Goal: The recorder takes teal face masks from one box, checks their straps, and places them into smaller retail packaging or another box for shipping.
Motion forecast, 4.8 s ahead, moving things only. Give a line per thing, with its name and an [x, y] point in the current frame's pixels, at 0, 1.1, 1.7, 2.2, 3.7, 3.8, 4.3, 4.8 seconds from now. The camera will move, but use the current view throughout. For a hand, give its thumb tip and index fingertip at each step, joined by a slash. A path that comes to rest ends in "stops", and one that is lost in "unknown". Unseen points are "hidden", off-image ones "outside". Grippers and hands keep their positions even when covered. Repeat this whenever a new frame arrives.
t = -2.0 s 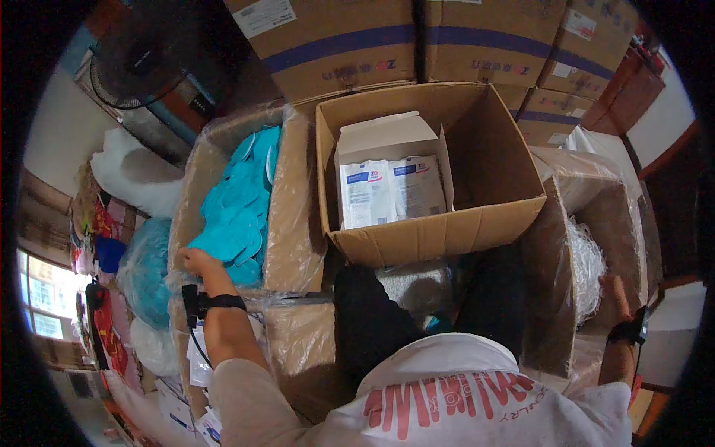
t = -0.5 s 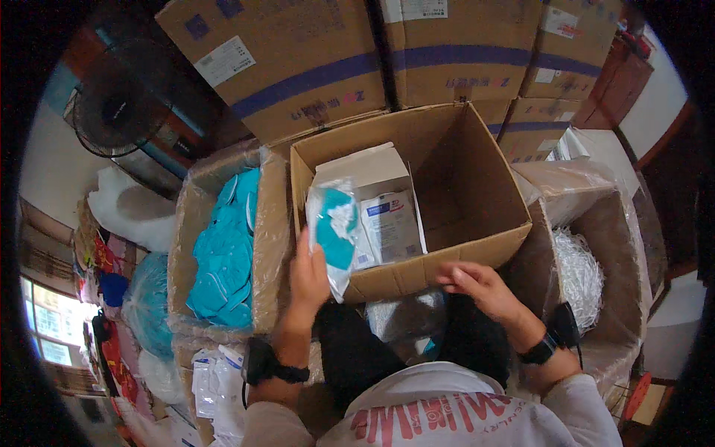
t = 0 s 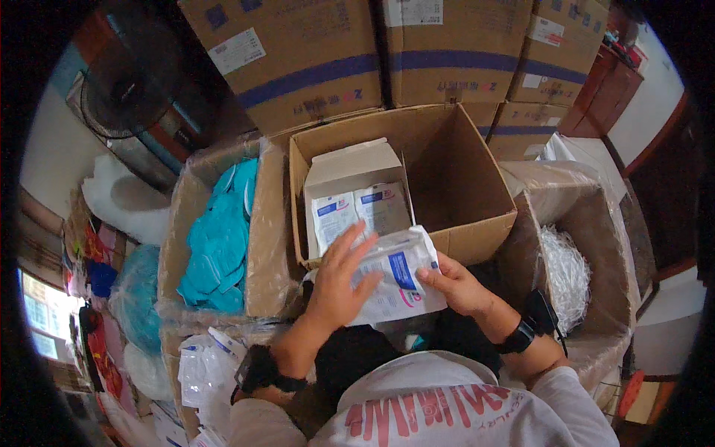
white and blue mask pouches: [391, 277] [388, 272] [396, 352] [349, 321] [352, 326] [343, 325] [307, 340] [293, 354]
teal masks with white straps: hidden hidden hidden [322, 276] [396, 254] [451, 275] [410, 342] [399, 358]
left hand: [383, 278]/[381, 245] [355, 251]/[322, 214] [408, 309]/[405, 314] [315, 255]/[320, 254] [312, 281]/[316, 280] [309, 288]/[312, 287] [296, 305]/[299, 301] [290, 309]/[291, 302]
right hand: [423, 268]/[408, 260] [436, 276]/[438, 274] [427, 320]/[430, 313] [407, 368]/[410, 356] [436, 213]/[421, 212] [434, 226]/[422, 225] [350, 308]/[351, 312] [341, 342]/[336, 334]

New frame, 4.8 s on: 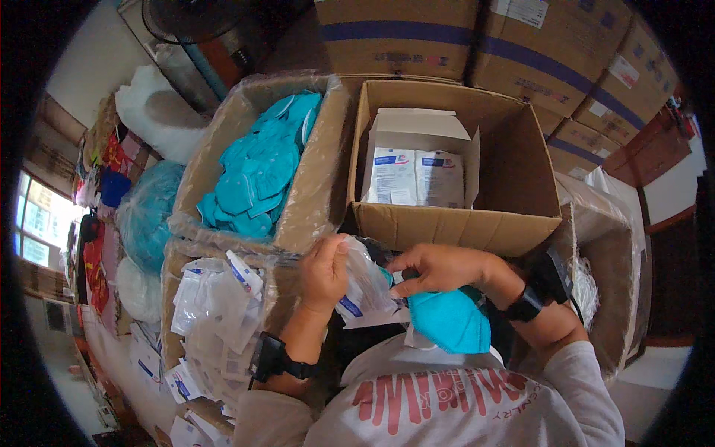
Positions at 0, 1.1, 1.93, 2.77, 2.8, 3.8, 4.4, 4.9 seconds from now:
white and blue mask pouches: [364, 288] [223, 310] [309, 328] stops
teal masks with white straps: [449, 320] [463, 193] [476, 252] [424, 248] [425, 246] [377, 234] [388, 346] [396, 352]
left hand: [342, 244]/[343, 237] [214, 295]/[196, 289] [461, 253]/[463, 241] [405, 242]/[408, 227] [405, 238]/[407, 221] [385, 168]/[375, 185] [432, 335]/[431, 325] [441, 340]/[434, 346]
right hand: [395, 291]/[385, 282] [501, 197]/[492, 204] [504, 197]/[503, 191] [456, 253]/[444, 250] [456, 253]/[446, 250] [480, 273]/[468, 283] [450, 282]/[449, 278] [445, 347]/[446, 342]

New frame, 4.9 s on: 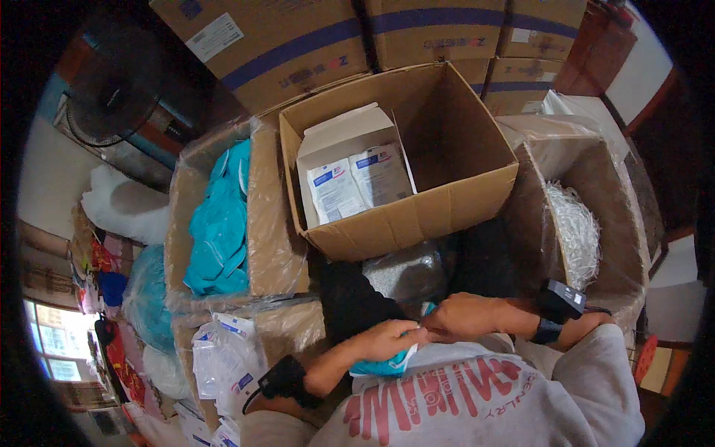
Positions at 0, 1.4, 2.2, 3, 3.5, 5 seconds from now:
teal masks with white straps: [382, 359] [293, 276] [290, 264] [270, 261] [358, 336] [382, 303]
left hand: [422, 335]/[421, 342] [268, 185]/[271, 212] [245, 192]/[251, 217] [261, 208]/[265, 208] [390, 299]/[392, 299] [414, 283]/[415, 274]
right hand: [425, 342]/[430, 335] [396, 234]/[388, 237] [389, 258]/[383, 269] [387, 264]/[392, 278] [406, 292]/[396, 285] [425, 298]/[433, 293]

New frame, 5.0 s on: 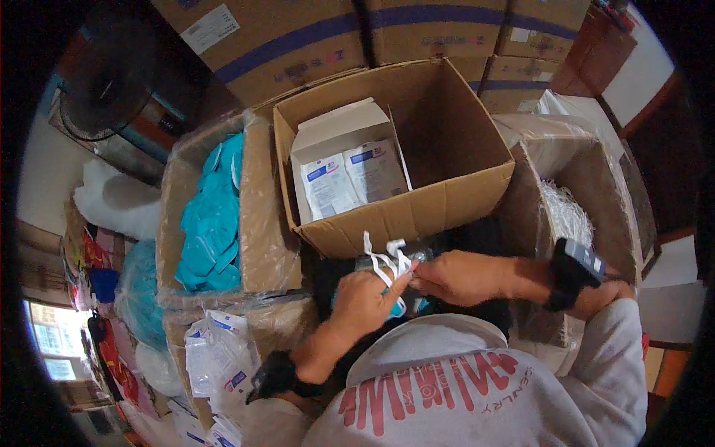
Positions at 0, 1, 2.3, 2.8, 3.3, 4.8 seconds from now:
teal masks with white straps: [378, 302] [322, 301] [363, 226] [355, 222] [343, 232] hidden
left hand: [410, 282]/[411, 272] [345, 254]/[340, 250] [309, 167]/[327, 183] [302, 174]/[329, 187] [291, 194]/[318, 195] [271, 197]/[265, 189]
right hand: [420, 296]/[428, 291] [415, 267]/[414, 257] [351, 326]/[356, 312] [379, 186]/[359, 190] [369, 243]/[373, 241] [393, 186]/[390, 174]

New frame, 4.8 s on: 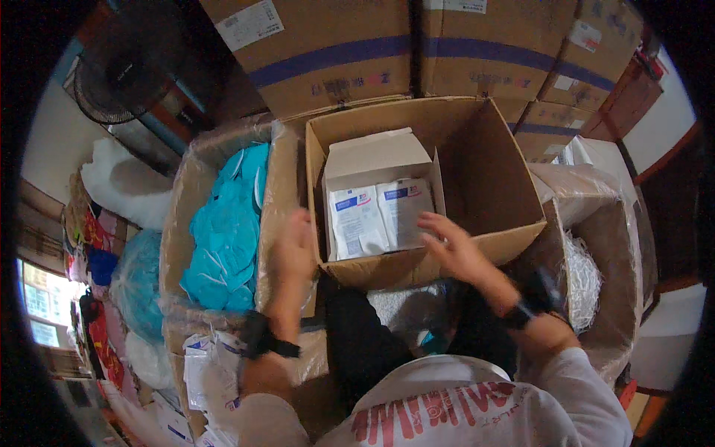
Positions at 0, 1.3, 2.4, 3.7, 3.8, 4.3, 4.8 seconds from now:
white and blue mask pouches: [406, 211] [381, 209] [414, 335] [407, 381] [407, 383] [376, 357] [395, 349]
teal masks with white straps: hidden hidden hidden hidden hidden [361, 314] [392, 318]
left hand: [300, 228]/[293, 217] [364, 253]/[361, 245] [424, 299]/[415, 291] [417, 337]/[412, 330] [415, 336]/[410, 333] [345, 284]/[349, 283] [354, 297]/[356, 291]
right hand: [432, 237]/[429, 222] [404, 213]/[408, 200] [445, 305]/[448, 293] [424, 348]/[439, 345] [423, 351]/[439, 346] [425, 404]/[428, 390] [411, 334]/[414, 320]

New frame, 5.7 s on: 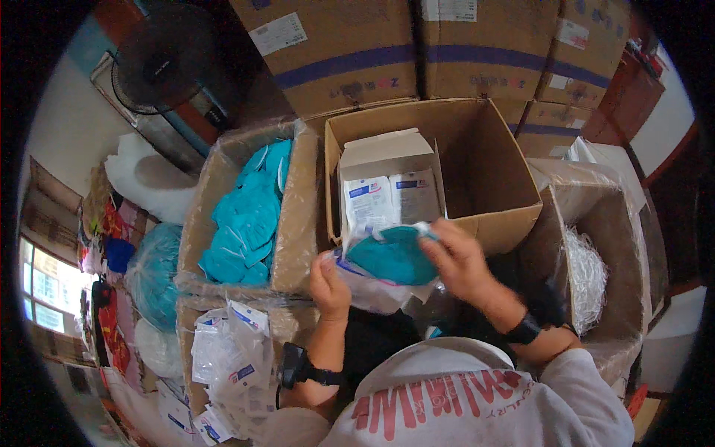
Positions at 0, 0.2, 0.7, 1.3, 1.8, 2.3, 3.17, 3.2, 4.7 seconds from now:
white and blue mask pouches: [378, 286] [369, 264] [375, 282] [232, 311] [236, 351] stops
teal masks with white straps: [393, 256] [465, 291] [416, 328] [504, 160] [457, 194] [419, 266] [413, 271] [413, 274] [358, 282]
left hand: [327, 261]/[331, 252] [312, 266]/[319, 255] [354, 278]/[358, 269] [194, 317]/[202, 318] [254, 348]/[250, 350] [317, 270]/[325, 256] [386, 260]/[391, 250] [389, 261]/[393, 250] [373, 223]/[372, 224]
right hand: [420, 250]/[420, 245] [457, 236]/[443, 246] [389, 290]/[393, 281] [503, 173]/[489, 169] [487, 202]/[473, 206] [437, 233]/[428, 246] [435, 272]/[428, 260] [435, 274]/[428, 261] [460, 279]/[455, 286]

